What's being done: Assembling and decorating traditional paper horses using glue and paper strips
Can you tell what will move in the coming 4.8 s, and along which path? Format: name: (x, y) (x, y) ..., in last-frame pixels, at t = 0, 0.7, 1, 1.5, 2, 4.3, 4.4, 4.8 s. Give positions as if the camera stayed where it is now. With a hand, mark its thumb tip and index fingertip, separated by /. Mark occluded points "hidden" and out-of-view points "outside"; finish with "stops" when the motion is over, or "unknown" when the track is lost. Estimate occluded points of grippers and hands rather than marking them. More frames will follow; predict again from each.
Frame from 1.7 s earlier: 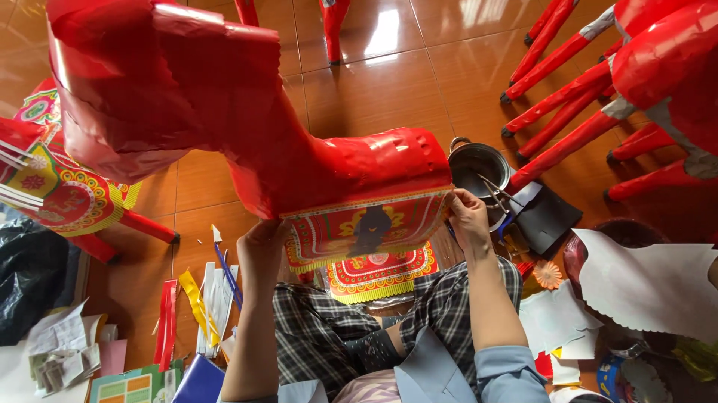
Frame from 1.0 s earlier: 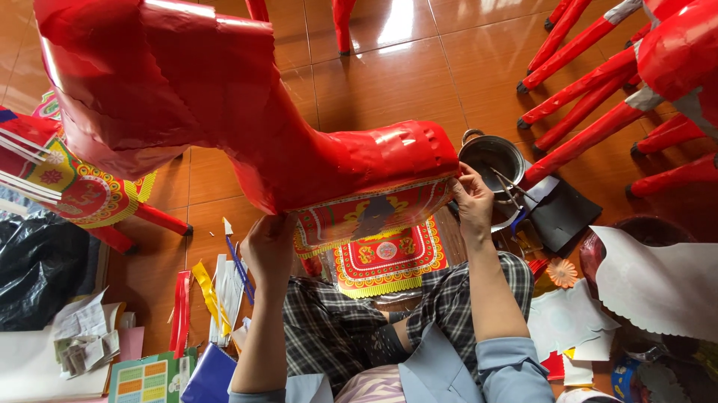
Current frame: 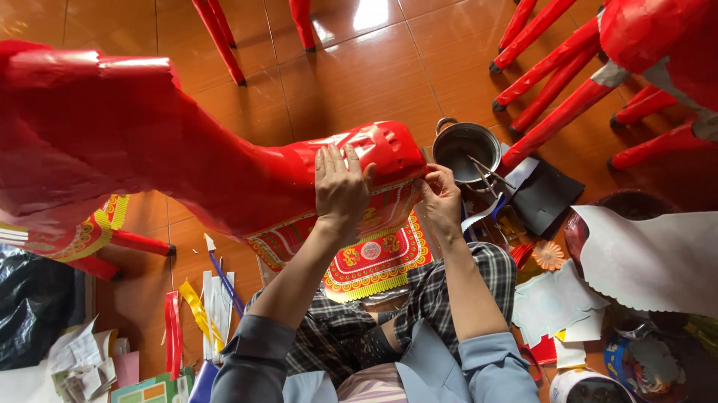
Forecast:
large red paper horse: (241, 179) (253, 181) (239, 184) (256, 181) (266, 173) (246, 163) stops
patterned saddle paper with grey patch: (365, 218) (354, 219) (326, 224) stops
white paper tassel strip: hidden hidden hidden hidden hidden (141, 284) (135, 276) (145, 260)
left hand: (375, 165)/(347, 147) (374, 164)/(347, 145) (322, 170)/(318, 155) (262, 242)/(172, 200) (233, 230)/(176, 190) (80, 302)/(69, 299) (78, 298)/(70, 296) (164, 303)/(166, 300)
right hand: (413, 178)/(419, 183) (414, 169)/(435, 138) (446, 195)/(452, 189) (325, 206)/(317, 174) (367, 192)/(341, 153) unknown

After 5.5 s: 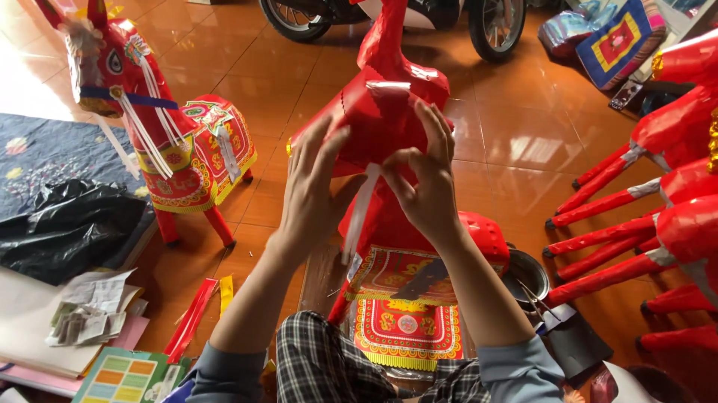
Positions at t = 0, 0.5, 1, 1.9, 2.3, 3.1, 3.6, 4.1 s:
large red paper horse: (393, 207) (390, 204) (390, 207) (334, 229) stops
left hand: (365, 174)/(346, 131) (373, 152)/(344, 104) (375, 151)/(344, 97) (324, 294)/(330, 292) (392, 368)/(394, 347) (391, 373)/(402, 353) (392, 379)/(400, 353) (401, 383)/(403, 358)
right hand: (381, 162)/(391, 163) (379, 149)/(391, 148) (376, 148)/(415, 99) (538, 342)/(538, 340) outside outside outside outside

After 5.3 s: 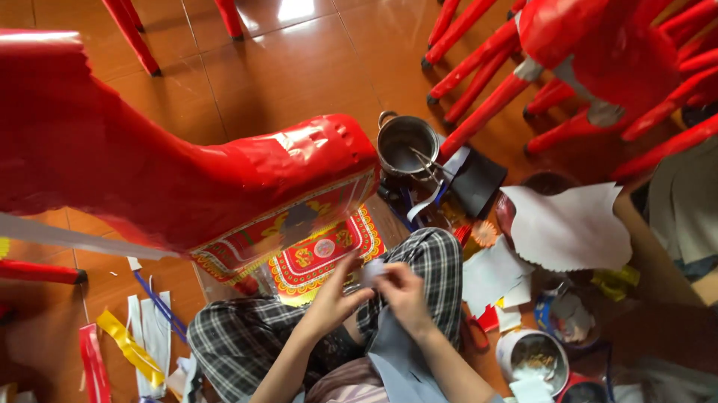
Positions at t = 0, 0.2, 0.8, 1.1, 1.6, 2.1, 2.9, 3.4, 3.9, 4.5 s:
large red paper horse: (185, 196) (185, 196) (185, 196) (185, 196) (185, 196) (185, 196) (207, 146) (201, 144) (203, 160) (235, 152)
small round paper ornament: (372, 272) (345, 280) (385, 156) (383, 162) (378, 182) (236, 286) (48, 164) (62, 135) (73, 134) (134, 96)
left hand: (370, 292)/(358, 255) (341, 290)/(338, 265) (315, 307)/(317, 292) (310, 304)/(313, 295) (305, 286)/(301, 260) (192, 314)/(186, 315) (3, 251)/outside outside outside outside
right hand: (380, 278)/(382, 272) (349, 282)/(348, 275) (389, 154)/(390, 156) (379, 160)/(382, 165) (370, 194)/(375, 192) (218, 328)/(200, 274) outside outside outside (306, 129)/(315, 95)

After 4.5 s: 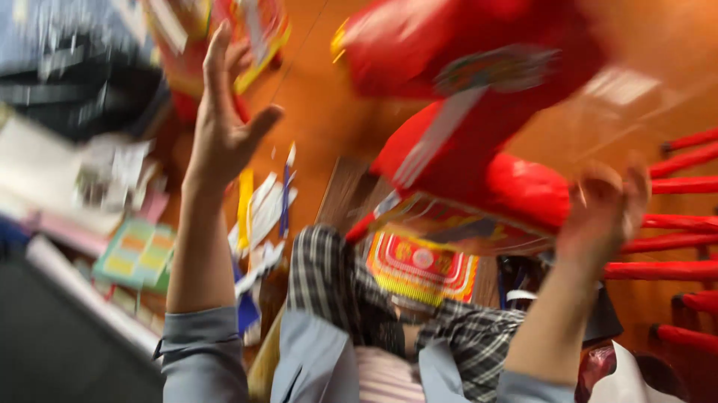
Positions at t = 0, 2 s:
yellow paper strip: (245, 209) (218, 215)
left hand: (278, 116)/(226, 38) (220, 196)/(224, 189)
right hand: (608, 181)/(631, 163) (443, 301)/(439, 291)

